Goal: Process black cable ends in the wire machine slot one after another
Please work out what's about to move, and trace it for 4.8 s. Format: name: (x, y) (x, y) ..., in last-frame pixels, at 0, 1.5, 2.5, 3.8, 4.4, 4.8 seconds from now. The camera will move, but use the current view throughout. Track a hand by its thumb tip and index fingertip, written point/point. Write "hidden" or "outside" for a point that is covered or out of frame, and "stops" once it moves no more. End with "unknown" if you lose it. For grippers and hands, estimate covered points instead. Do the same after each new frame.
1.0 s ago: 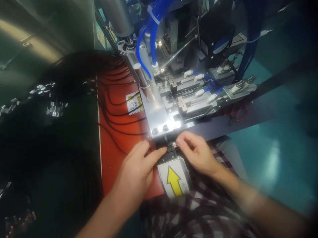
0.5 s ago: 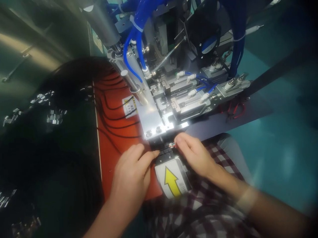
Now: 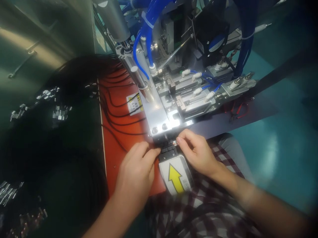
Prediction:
black cable with stripped end: (162, 148) (142, 162) (137, 163) (127, 213) (128, 168) (125, 174)
left hand: (150, 155)/(158, 153) (133, 157)/(138, 157) (128, 158)/(133, 158) (129, 174)/(138, 164) (126, 160)/(135, 145) (127, 160)/(136, 147)
right hand: (179, 140)/(181, 148) (177, 139)/(183, 148) (178, 138)/(186, 148) (201, 175)/(213, 183) (204, 176)/(212, 179) (184, 203)/(188, 204)

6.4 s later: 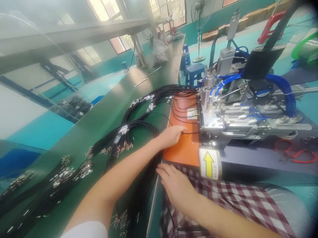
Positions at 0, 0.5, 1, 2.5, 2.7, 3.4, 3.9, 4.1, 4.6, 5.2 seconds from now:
black cable with stripped end: (186, 133) (187, 133) (180, 129) stops
black cable with stripped end: (168, 210) (166, 189) (172, 139) (206, 156) (207, 151) (208, 146) (206, 146) (207, 147) (213, 147) (215, 151)
left hand: (180, 133)/(188, 131) (180, 133)/(189, 130) (148, 124)/(148, 120) (210, 164)/(215, 158) (207, 152)/(211, 156) (210, 147)/(209, 151) (208, 146)/(208, 152) (208, 147)/(209, 156) (215, 147)/(214, 160) (214, 154)/(211, 160)
right hand: (168, 180)/(157, 174) (170, 166)/(164, 166) (190, 167)/(181, 167) (217, 164)/(218, 158) (224, 157)/(223, 156) (215, 148)/(216, 153) (219, 146)/(216, 147) (219, 145)/(214, 144) (222, 144)/(217, 149) (220, 148)/(223, 152)

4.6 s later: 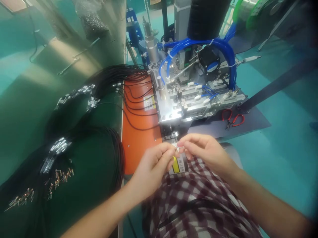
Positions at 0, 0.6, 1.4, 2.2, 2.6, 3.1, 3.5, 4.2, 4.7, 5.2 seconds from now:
black cable with stripped end: (174, 149) (176, 153) (170, 147) (172, 150) (173, 152) (170, 154) (170, 156) (168, 154) (167, 149) (168, 147)
left hand: (175, 149)/(177, 165) (176, 156)/(174, 164) (170, 148)/(171, 151) (170, 155)/(173, 156) (166, 156)/(172, 158) (180, 155)/(180, 155) (183, 157)/(180, 156) (176, 143)/(174, 150) (172, 144)/(170, 150) (170, 144)/(169, 148)
right hand: (182, 143)/(178, 149) (181, 148)/(184, 152) (177, 139)/(176, 146) (184, 151)/(181, 153) (186, 155)/(180, 158) (183, 150)/(187, 157) (185, 154)/(190, 163) (181, 149)/(182, 157) (178, 145)/(177, 148) (174, 145)/(177, 152)

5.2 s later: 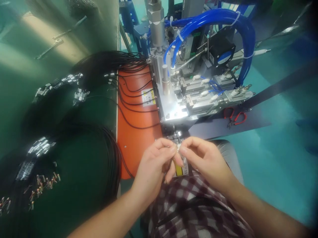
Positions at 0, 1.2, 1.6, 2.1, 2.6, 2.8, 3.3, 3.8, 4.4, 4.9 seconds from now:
black cable with stripped end: (172, 150) (175, 154) (175, 152) (177, 151) (173, 141) (171, 143) (171, 143) stops
left hand: (175, 146)/(173, 151) (180, 149)/(178, 157) (182, 150)/(178, 158) (185, 147)/(180, 160) (178, 138)/(176, 148) (176, 139)/(172, 151) (176, 140)/(173, 150) (175, 140)/(171, 151) (177, 141)/(172, 154) (177, 141)/(175, 147)
right hand: (180, 148)/(183, 156) (183, 153)/(185, 157) (182, 150)/(185, 156) (184, 148)/(188, 157) (183, 139)/(182, 144) (178, 141)/(178, 146) (177, 143)/(178, 147) (180, 146)/(182, 155) (178, 145)/(179, 150) (179, 143)/(184, 150)

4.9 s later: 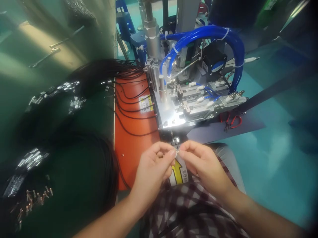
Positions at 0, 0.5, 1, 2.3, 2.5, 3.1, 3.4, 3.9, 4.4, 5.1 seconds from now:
black cable with stripped end: (172, 153) (172, 153) (172, 154) (174, 155) (174, 155) (176, 155) (174, 145) (174, 141) (177, 140) (177, 139)
left hand: (176, 148)/(174, 155) (174, 150)/(171, 158) (176, 151)/(173, 159) (179, 157)/(174, 164) (177, 154)/(175, 163) (182, 156)/(178, 160) (172, 149)/(175, 150) (171, 149)/(174, 150) (168, 147)/(172, 147) (168, 148)/(175, 141)
right hand: (178, 151)/(183, 158) (176, 156)/(181, 162) (178, 154)/(183, 160) (180, 151)/(184, 159) (185, 149)/(184, 158) (184, 150)/(188, 160) (183, 140)/(187, 147) (181, 136)/(186, 144) stops

